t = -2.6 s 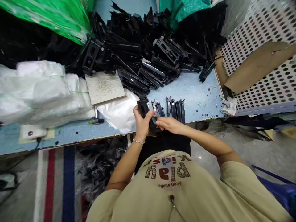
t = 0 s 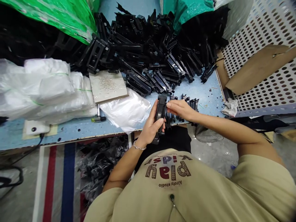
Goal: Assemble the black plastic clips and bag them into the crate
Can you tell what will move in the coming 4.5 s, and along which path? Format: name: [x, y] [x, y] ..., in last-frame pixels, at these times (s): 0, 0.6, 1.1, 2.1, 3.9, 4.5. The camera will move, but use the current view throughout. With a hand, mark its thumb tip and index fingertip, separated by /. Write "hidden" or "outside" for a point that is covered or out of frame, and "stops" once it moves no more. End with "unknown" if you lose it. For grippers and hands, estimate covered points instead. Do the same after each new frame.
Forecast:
black plastic clip: [160, 116] [148, 115] [141, 119] [147, 118] hidden hidden
clear plastic bag: hidden hidden [122, 113] [129, 110] hidden hidden
clear plastic bag: hidden hidden hidden hidden [160, 106] [145, 113]
left hand: [162, 117]/[157, 100] [150, 114]/[141, 97] unknown
right hand: [165, 104]/[170, 111] [153, 127]/[159, 136] [145, 131]/[146, 130] [155, 128]/[155, 126] [160, 105]/[166, 108] [151, 111]/[155, 113]

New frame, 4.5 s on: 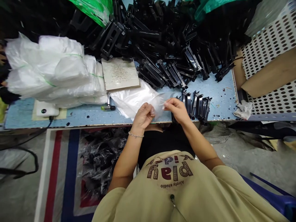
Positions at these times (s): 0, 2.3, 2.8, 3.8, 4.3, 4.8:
black plastic clip: [187, 104] [174, 109] [169, 115] [149, 109] hidden hidden
clear plastic bag: hidden [138, 102] [140, 102] [149, 105] hidden hidden
left hand: [153, 106]/[147, 111] [129, 140]/[129, 138] [144, 109]/[143, 112] [153, 125]/[157, 117] unknown
right hand: [166, 103]/[168, 106] [179, 117]/[182, 107] [175, 125]/[171, 128] [158, 126]/[155, 120] [171, 110]/[171, 109] [165, 111]/[166, 99]

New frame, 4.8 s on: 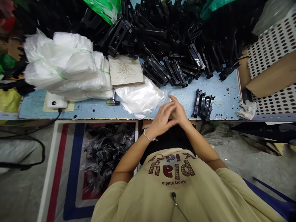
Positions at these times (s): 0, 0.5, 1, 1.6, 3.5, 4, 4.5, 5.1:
black plastic clip: [208, 107] [208, 107] [208, 107] [208, 107] [196, 110] [184, 112] [158, 119] [152, 101]
clear plastic bag: [166, 106] [177, 110] [177, 103] [180, 98] hidden hidden hidden hidden
clear plastic bag: hidden hidden hidden hidden [142, 99] [142, 99] [144, 98] [153, 101]
left hand: [172, 121]/[173, 110] [170, 101]/[167, 105] [172, 101]/[166, 103] [165, 100]/[171, 97] unknown
right hand: [168, 108]/[168, 97] [174, 106]/[177, 96] [179, 102]/[181, 96] [191, 100]/[192, 95] [204, 108]/[196, 101] [190, 119]/[189, 113] [169, 121]/[162, 127] [157, 110]/[156, 115]

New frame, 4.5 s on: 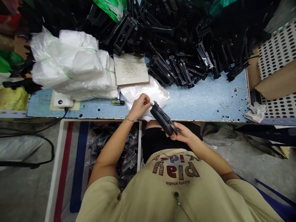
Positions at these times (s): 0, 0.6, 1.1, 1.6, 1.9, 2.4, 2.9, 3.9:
black plastic clip: [164, 120] [158, 102] [124, 147] hidden hidden hidden hidden hidden
black plastic clip: hidden hidden hidden hidden hidden hidden [160, 67] [189, 101]
clear plastic bag: [149, 97] [158, 101] [129, 140] hidden hidden hidden hidden hidden
clear plastic bag: hidden [174, 100] [175, 108] [153, 105] [141, 93] [132, 70] hidden hidden
left hand: [150, 104]/[149, 103] [159, 122]/[167, 113] [125, 147]/[127, 139] unknown
right hand: [175, 123]/[168, 128] [162, 111]/[162, 116] [169, 110]/[165, 103] [159, 104]/[156, 103] [145, 95]/[140, 88] [142, 94]/[134, 93] [163, 75]/[163, 70] [195, 97]/[195, 92]

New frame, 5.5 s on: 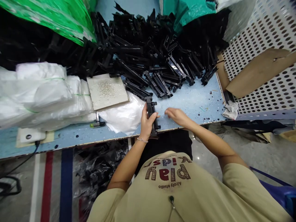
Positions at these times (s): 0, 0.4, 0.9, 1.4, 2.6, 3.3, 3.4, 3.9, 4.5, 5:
black plastic clip: [152, 116] [160, 115] [190, 108] stops
black plastic clip: [161, 85] [159, 82] [163, 85] [163, 114] [154, 117] [179, 109] stops
black plastic clip: hidden hidden hidden hidden hidden [160, 92] [161, 100] [161, 108] [152, 112] [157, 116]
left hand: [158, 113]/[153, 103] [158, 113]/[157, 103] [162, 93]/[159, 89] [171, 112]/[166, 113] [159, 128]/[142, 110] [158, 108]/[155, 96] [152, 105]/[160, 91] [166, 114]/[157, 102] [156, 108]/[150, 103] [157, 111]/[149, 104]
right hand: [163, 111]/[164, 116] [161, 98]/[165, 84] [166, 99]/[164, 96] [168, 101]/[172, 101] [156, 128]/[160, 139] [167, 95]/[169, 100] [166, 107]/[167, 110] [171, 107]/[170, 105] [156, 132]/[162, 132] [172, 81]/[172, 78]

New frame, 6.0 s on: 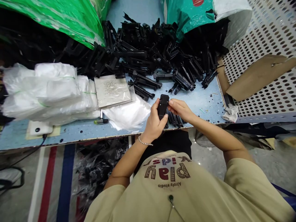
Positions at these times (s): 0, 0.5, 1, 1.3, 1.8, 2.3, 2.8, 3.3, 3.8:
black plastic clip: [163, 108] [151, 114] [158, 116] hidden hidden hidden [159, 116] stops
black plastic clip: hidden [182, 80] [185, 78] [165, 103] [166, 115] [156, 112] [148, 115] [146, 140] [148, 130]
left hand: [167, 116]/[158, 99] [151, 111]/[145, 103] [159, 114]/[153, 106] [168, 107]/[163, 95] [169, 113]/[169, 115] [158, 107]/[160, 112] [148, 111]/[155, 115] [139, 126]/[145, 127] [135, 118]/[134, 121]
right hand: [170, 100]/[169, 110] [157, 125]/[161, 130] [181, 82]/[185, 82] [167, 112]/[167, 102] [169, 108]/[174, 108] [160, 133]/[164, 131] [157, 125]/[160, 136] [157, 150]/[156, 140] [160, 133]/[157, 143]

